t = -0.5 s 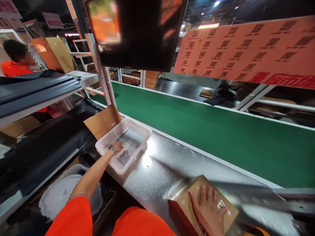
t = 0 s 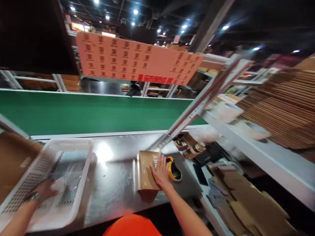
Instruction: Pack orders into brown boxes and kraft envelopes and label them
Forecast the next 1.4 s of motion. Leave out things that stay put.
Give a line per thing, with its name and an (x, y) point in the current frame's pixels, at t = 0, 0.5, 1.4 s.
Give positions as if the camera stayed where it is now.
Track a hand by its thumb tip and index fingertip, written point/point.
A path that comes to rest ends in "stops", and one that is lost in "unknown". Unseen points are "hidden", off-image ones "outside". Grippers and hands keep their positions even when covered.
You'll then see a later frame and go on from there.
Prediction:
small sealed brown box: (149, 170) (149, 172) (165, 176)
white shipping label: hidden (117, 175) (182, 201)
right hand: (151, 164)/(155, 156) (145, 165)/(146, 156) (196, 213)/(192, 217)

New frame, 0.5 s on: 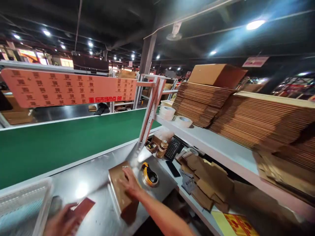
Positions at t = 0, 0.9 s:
small sealed brown box: (123, 188) (135, 184)
white shipping label: (83, 210) (155, 203)
left hand: (85, 213)/(76, 207) (153, 202)/(145, 198)
right hand: (118, 183)/(119, 172) (166, 208)/(166, 215)

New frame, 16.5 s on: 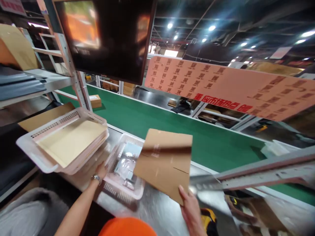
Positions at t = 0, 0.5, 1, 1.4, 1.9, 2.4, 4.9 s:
yellow tape dispenser: (209, 221) (209, 221) (209, 221) (209, 221) (209, 221) (209, 221) (191, 206)
brown folding cardboard box: (165, 162) (169, 199) (170, 207) (173, 196) (172, 197) (169, 196) (178, 216)
white plastic basket with bagged goods: (125, 166) (114, 162) stops
left hand: (107, 165)/(107, 166) (123, 162)/(119, 156) (151, 168)/(144, 158) (160, 186)/(149, 165) (164, 209)/(161, 189) (161, 189)/(151, 164) (176, 176)/(175, 190)
right hand: (178, 185)/(176, 182) (189, 225)/(185, 215) (204, 229)/(188, 220) (208, 195)/(199, 187) (182, 192)/(187, 187) unknown

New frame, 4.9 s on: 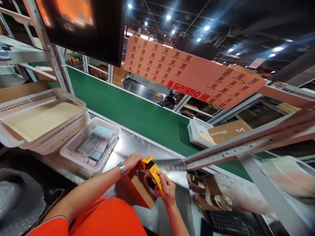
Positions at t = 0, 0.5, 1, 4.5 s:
yellow tape dispenser: (152, 176) (150, 181) (150, 180) (170, 181)
brown folding cardboard box: (140, 184) (137, 183) (138, 182) (142, 174)
left hand: (145, 154)/(144, 165) (124, 153)/(121, 158) (133, 159)/(127, 166) (104, 144)/(100, 142)
right hand: (160, 175)/(155, 174) (151, 186)/(150, 179) (149, 184)/(148, 177) (155, 174)/(157, 170)

